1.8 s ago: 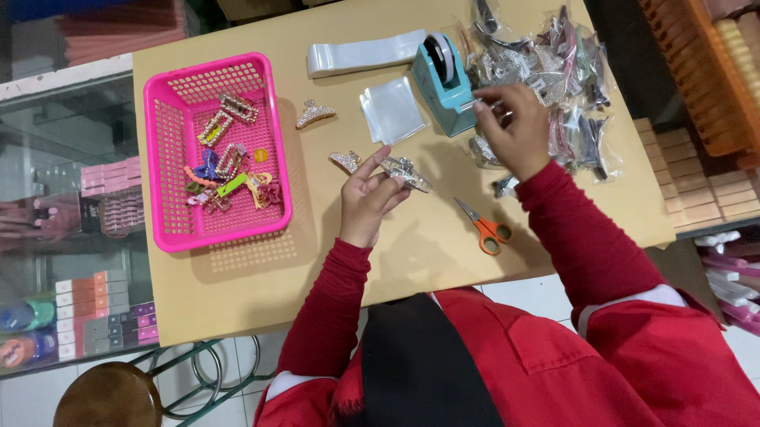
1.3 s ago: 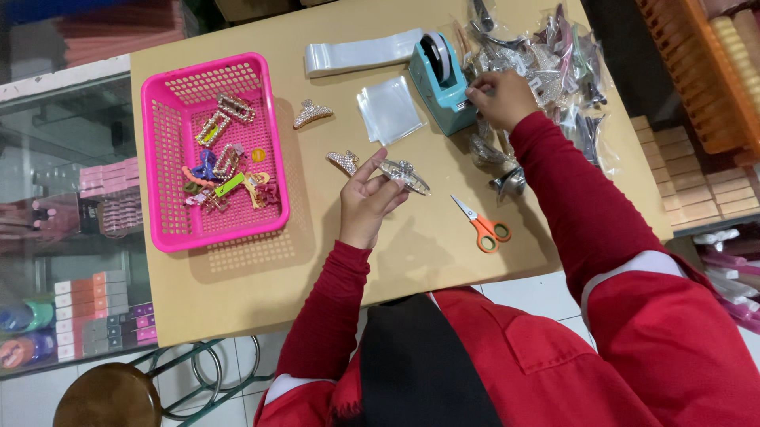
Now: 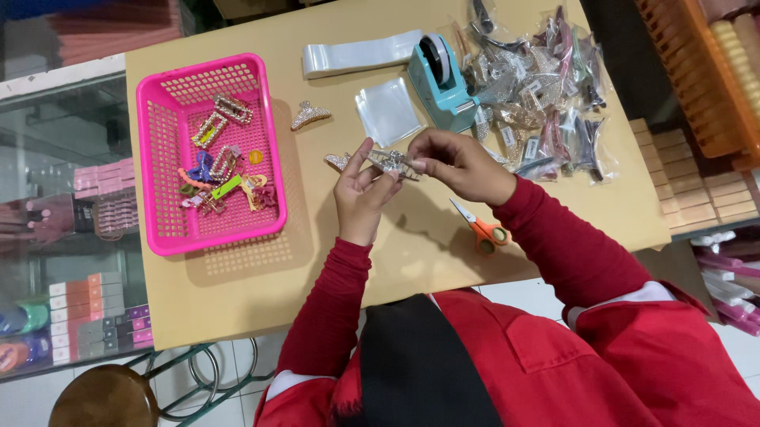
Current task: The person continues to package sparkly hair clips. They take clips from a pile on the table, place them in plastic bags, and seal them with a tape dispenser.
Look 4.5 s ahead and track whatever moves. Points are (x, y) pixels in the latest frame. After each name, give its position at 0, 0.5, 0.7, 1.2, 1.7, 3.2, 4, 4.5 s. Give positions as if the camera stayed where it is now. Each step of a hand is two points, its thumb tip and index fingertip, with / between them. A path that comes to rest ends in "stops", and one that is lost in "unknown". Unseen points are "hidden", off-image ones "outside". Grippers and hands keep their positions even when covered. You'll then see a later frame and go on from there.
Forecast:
silver sparkly hair clip in clear wrapper: (393, 164) (392, 164) (393, 165) (407, 176) (417, 178) (422, 198) (414, 200) (413, 194)
left hand: (396, 173)/(369, 141) (399, 176)/(367, 140) (399, 177)/(371, 143) (395, 175)/(388, 163) (422, 202)/(411, 169) (414, 197)/(426, 183) (421, 206)/(425, 188) (422, 200)/(419, 181)
right hand: (413, 162)/(405, 156) (414, 172)/(408, 139) (408, 165)/(410, 141) (410, 192)/(402, 152) (435, 182)/(419, 140) (434, 190)/(431, 190) (432, 191)/(433, 192) (428, 187)/(428, 164)

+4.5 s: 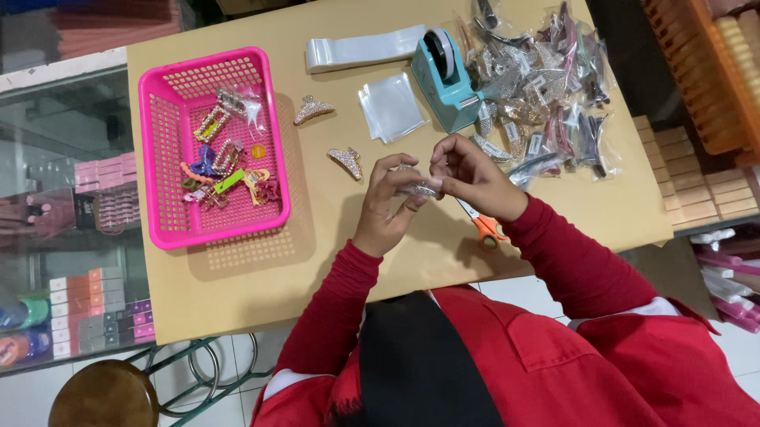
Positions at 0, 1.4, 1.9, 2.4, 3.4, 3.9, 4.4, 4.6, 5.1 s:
silver sparkly hair clip in clear wrapper: (418, 189) (394, 176) (391, 173) (399, 175) (400, 178) (410, 190) (410, 190) (407, 188) (401, 184)
left hand: (427, 194)/(425, 175) (404, 187)/(405, 184) (401, 183)/(403, 180) (411, 188)/(410, 185) (415, 195)/(413, 191) (424, 203)/(405, 188) (420, 202)/(400, 181) (423, 204)/(389, 174) (410, 201)/(377, 164)
right hand: (432, 181)/(432, 158) (468, 89)/(471, 96) (485, 109)/(484, 112) (467, 137)/(476, 135) (425, 182)/(421, 175) (425, 193)/(412, 134) (410, 175)/(406, 173) (417, 175)/(404, 176) (419, 196)/(409, 164)

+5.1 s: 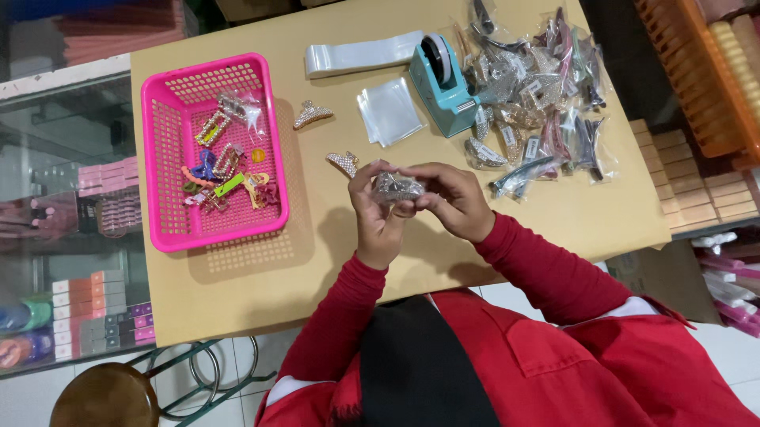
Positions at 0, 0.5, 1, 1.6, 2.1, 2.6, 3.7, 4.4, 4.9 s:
silver sparkly hair clip in clear wrapper: (398, 186) (399, 181) (411, 167) (562, 84) hidden hidden hidden hidden hidden
gold rhinestone hair clip: (343, 163) (343, 163) (343, 163) (343, 163) (343, 163) (343, 163) (342, 168) (409, 150) (385, 172)
small clear plastic bag: hidden hidden hidden hidden hidden (387, 113) (340, 204) (379, 184) (383, 184)
left hand: (406, 203)/(374, 167) (414, 194)/(378, 179) (402, 187)/(389, 159) (370, 199)/(362, 172) (361, 199)/(345, 171) (355, 195)/(341, 175) (336, 199)/(334, 200) (373, 189)/(370, 184) (386, 197)/(382, 185)
right hand: (415, 199)/(406, 167) (432, 177)/(405, 151) (433, 158)/(428, 133) (552, 75)/(559, 76) (475, 116)/(472, 117) (397, 131)/(399, 122) (356, 164)/(359, 157) (414, 151)/(414, 134) (394, 171)/(389, 166)

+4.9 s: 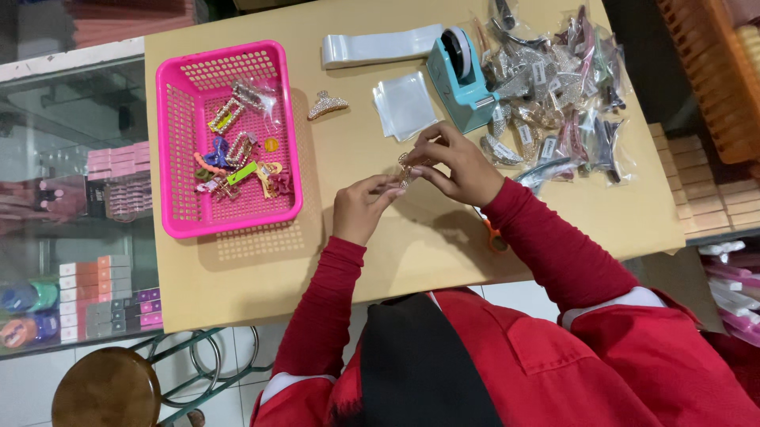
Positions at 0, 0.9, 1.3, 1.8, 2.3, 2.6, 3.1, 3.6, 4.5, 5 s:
gold rhinestone hair clip: (410, 164) (409, 175) (402, 194) (398, 210) (400, 180) (396, 173) (392, 171) (398, 175) (420, 191) (418, 181)
small clear plastic bag: (398, 178) (405, 174) (402, 191) (398, 210) (400, 182) (396, 174) (392, 173) (399, 179) (418, 189) (416, 182)
left hand: (401, 190)/(397, 179) (399, 189)/(394, 176) (400, 191)/(395, 172) (410, 190)/(407, 171) (406, 191)/(384, 167) (405, 178)/(375, 155) (385, 174)/(370, 166) (403, 174)/(389, 160) (413, 182)/(407, 164) (411, 183)/(392, 153)
right hand: (413, 164)/(408, 159) (423, 168)/(423, 165) (412, 179)/(413, 178) (407, 214)/(406, 209) (411, 184)/(415, 180) (411, 170)/(413, 169) (414, 173)/(417, 161) (422, 172)/(422, 170) (423, 171)/(426, 130) (420, 191)/(417, 163)

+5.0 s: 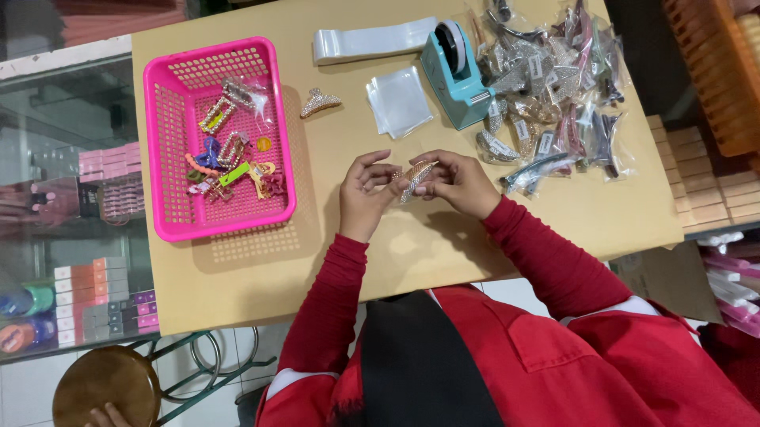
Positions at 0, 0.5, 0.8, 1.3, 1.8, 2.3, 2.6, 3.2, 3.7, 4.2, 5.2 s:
gold rhinestone hair clip: (413, 180) (416, 196) (419, 206) (419, 215) (414, 185) (409, 191) (412, 192) (415, 193) (419, 194) (423, 198) (418, 189)
small clear plastic bag: (412, 180) (415, 195) (417, 204) (418, 214) (414, 185) (409, 190) (412, 190) (415, 191) (419, 194) (423, 198) (418, 189)
left hand: (407, 181)/(386, 151) (400, 182)/(408, 165) (397, 183)/(398, 181) (409, 197)/(406, 199) (410, 187)/(394, 163) (408, 184)/(388, 162) (405, 185)/(383, 161) (409, 183)/(402, 169) (408, 188)/(403, 179) (407, 198)/(412, 193) (411, 187)/(413, 166)
right hand: (416, 189)/(413, 160) (424, 185)/(411, 161) (426, 197)/(424, 170) (428, 211)/(430, 203) (422, 186)/(421, 179) (423, 186)/(425, 154) (427, 176)/(430, 171) (429, 174)/(423, 162) (436, 177)/(428, 171) (438, 177)/(433, 175) (437, 173)/(445, 169)

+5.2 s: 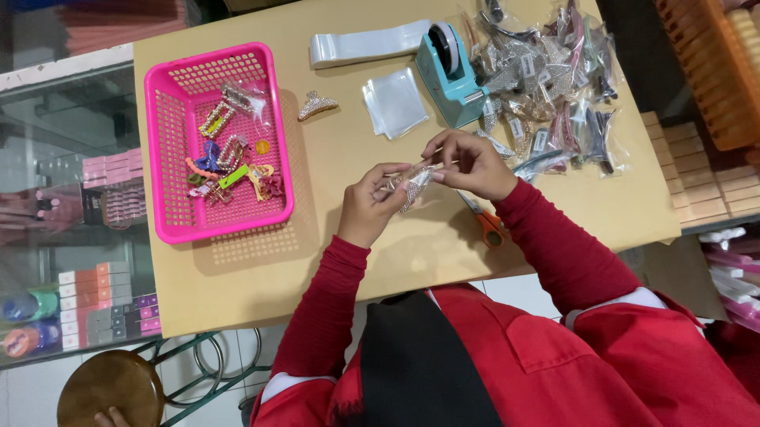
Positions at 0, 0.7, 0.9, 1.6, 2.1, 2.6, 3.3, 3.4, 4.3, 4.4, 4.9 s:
gold rhinestone hair clip: (413, 187) (408, 180) (410, 177) (398, 167) (400, 164) (399, 165) (395, 164) (398, 165) (407, 170) (411, 168) (396, 174)
small clear plastic bag: (413, 187) (408, 180) (410, 177) (398, 167) (400, 164) (399, 165) (395, 164) (398, 165) (407, 167) (411, 166) (399, 173)
left hand: (406, 185)/(408, 165) (400, 177)/(387, 147) (401, 175)/(386, 144) (384, 168)/(368, 138) (385, 164)/(363, 129) (395, 164)/(373, 126) (391, 168)/(369, 129) (395, 166)/(370, 127) (400, 164)/(398, 149) (404, 172)/(402, 152) (397, 174)/(394, 161)
right hand: (432, 171)/(440, 167) (482, 92)/(482, 86) (478, 82)/(478, 86) (486, 107)/(484, 109) (457, 110)/(455, 110) (415, 162)/(403, 129) (410, 163)/(407, 132) (412, 167)/(408, 134) (418, 160)/(415, 151) (420, 162)/(417, 152) (414, 170)/(410, 149)

